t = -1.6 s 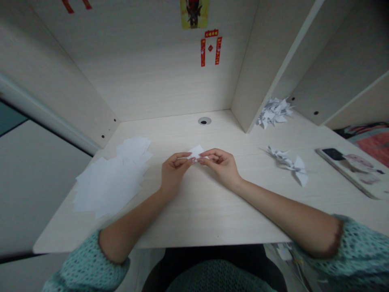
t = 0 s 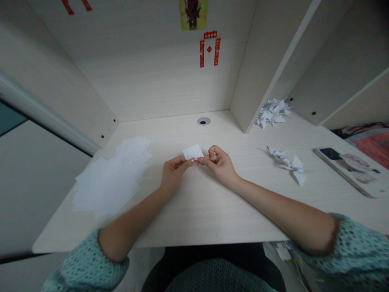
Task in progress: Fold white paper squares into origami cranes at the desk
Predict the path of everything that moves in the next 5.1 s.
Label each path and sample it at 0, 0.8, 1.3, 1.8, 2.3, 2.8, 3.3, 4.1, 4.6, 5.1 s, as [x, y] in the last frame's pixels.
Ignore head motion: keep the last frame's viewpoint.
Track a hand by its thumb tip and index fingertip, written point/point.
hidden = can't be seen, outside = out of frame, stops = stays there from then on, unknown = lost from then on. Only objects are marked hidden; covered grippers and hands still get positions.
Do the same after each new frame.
partly folded white origami paper: [193, 152] [194, 151] [199, 160] [199, 153] [196, 156] stops
left hand: [193, 160]/[194, 164] [189, 157]/[195, 163] [192, 161]/[194, 166] [191, 159]/[193, 151] [192, 160]/[193, 152] [194, 162]/[195, 157] [194, 161]/[192, 153] [193, 159]/[193, 153] [191, 158]/[188, 148] [192, 158]/[192, 153]
right hand: [199, 159]/[212, 158] [200, 158]/[206, 156] [199, 160]/[199, 159] [206, 151]/[201, 145] [200, 158]/[196, 149] [199, 161]/[198, 157] [200, 158]/[199, 160] stops

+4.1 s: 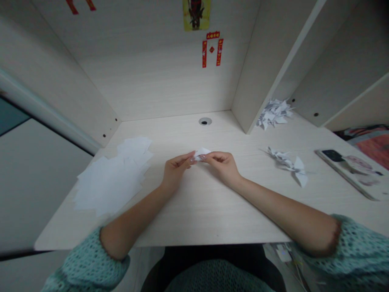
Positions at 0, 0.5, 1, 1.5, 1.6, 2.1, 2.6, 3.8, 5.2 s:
left hand: [194, 159]/[194, 153] [193, 157]/[190, 148] [193, 158]/[193, 153] [194, 159]/[193, 153] [194, 159]/[193, 153] [194, 159]/[192, 153] [194, 159]/[192, 153] [196, 159]/[195, 152] [199, 164]/[199, 169]
right hand: [202, 157]/[201, 159] [202, 157]/[203, 159] [202, 158]/[203, 160] [200, 159]/[203, 162] [200, 159]/[203, 162] [200, 159]/[205, 157] [201, 160]/[207, 159] [203, 157]/[211, 156] [199, 160]/[200, 162]

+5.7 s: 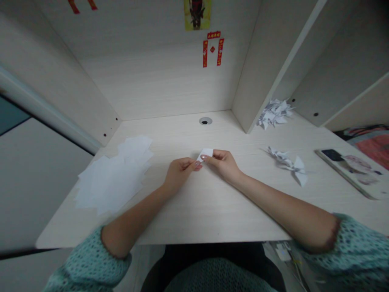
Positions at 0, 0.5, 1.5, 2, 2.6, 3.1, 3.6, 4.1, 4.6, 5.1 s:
partly folded white origami paper: [205, 154] [207, 156] [205, 158] [205, 158] [202, 156] [199, 163] [197, 160] [197, 159] [200, 158] [199, 161]
left hand: [200, 162]/[200, 167] [201, 164]/[201, 168] [200, 163]/[198, 169] [200, 164]/[199, 169] [203, 167]/[201, 168] [197, 159]/[199, 161] [195, 157]/[196, 159] [194, 157]/[195, 158] [197, 158]/[197, 158] [196, 158]/[198, 166]

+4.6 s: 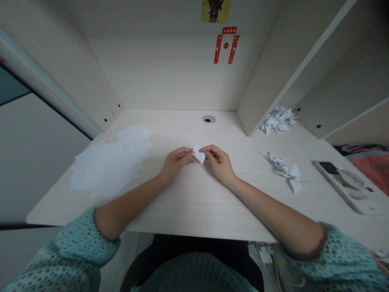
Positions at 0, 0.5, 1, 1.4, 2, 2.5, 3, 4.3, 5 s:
left hand: [196, 153]/[196, 154] [195, 153]/[195, 162] [194, 151]/[197, 152] [198, 157]/[195, 143] [197, 158]/[195, 145] [196, 156]/[195, 148] [197, 156]/[196, 151] [196, 157]/[195, 147] [201, 163]/[200, 156]
right hand: [206, 153]/[200, 153] [207, 159]/[197, 163] [200, 158]/[197, 156] [197, 158]/[197, 158] [198, 159]/[199, 158] [199, 157]/[200, 158] [197, 160]/[197, 160] [201, 158]/[202, 156] [205, 157]/[199, 152]

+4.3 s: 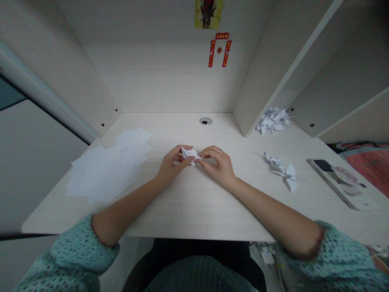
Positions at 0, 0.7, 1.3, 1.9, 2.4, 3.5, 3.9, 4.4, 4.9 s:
left hand: [194, 159]/[192, 150] [199, 166]/[198, 158] [197, 163]/[197, 156] [194, 161]/[194, 157] [193, 160]/[194, 153] [192, 161]/[194, 156] [191, 160]/[194, 156] [190, 159]/[190, 144] [192, 158]/[190, 149]
right hand: [198, 160]/[199, 158] [203, 160]/[197, 154] [205, 156]/[198, 150] [202, 155]/[204, 156] [200, 159]/[197, 150] [198, 163]/[193, 155] [199, 162]/[192, 156] [200, 159]/[195, 151] [199, 159]/[196, 147]

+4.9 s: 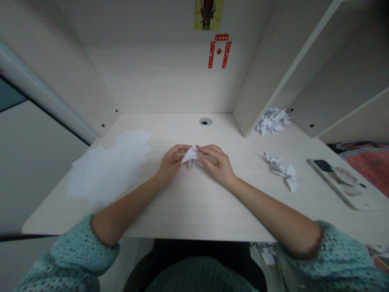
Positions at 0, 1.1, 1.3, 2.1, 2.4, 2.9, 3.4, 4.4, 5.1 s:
partly folded white origami paper: [191, 156] [196, 161] stops
left hand: [193, 158]/[191, 149] [198, 167]/[200, 154] [193, 165]/[199, 155] [190, 164]/[202, 157] [190, 164]/[201, 157] [194, 168]/[203, 162] [195, 169]/[203, 168] [195, 161]/[193, 145] [193, 160]/[194, 152]
right hand: [199, 159]/[196, 147] [200, 161]/[195, 158] [199, 161]/[195, 159] [200, 161]/[197, 161] [199, 161]/[197, 160] [200, 162]/[196, 159] [200, 163]/[196, 160] [200, 159]/[195, 156] [199, 159]/[195, 155]

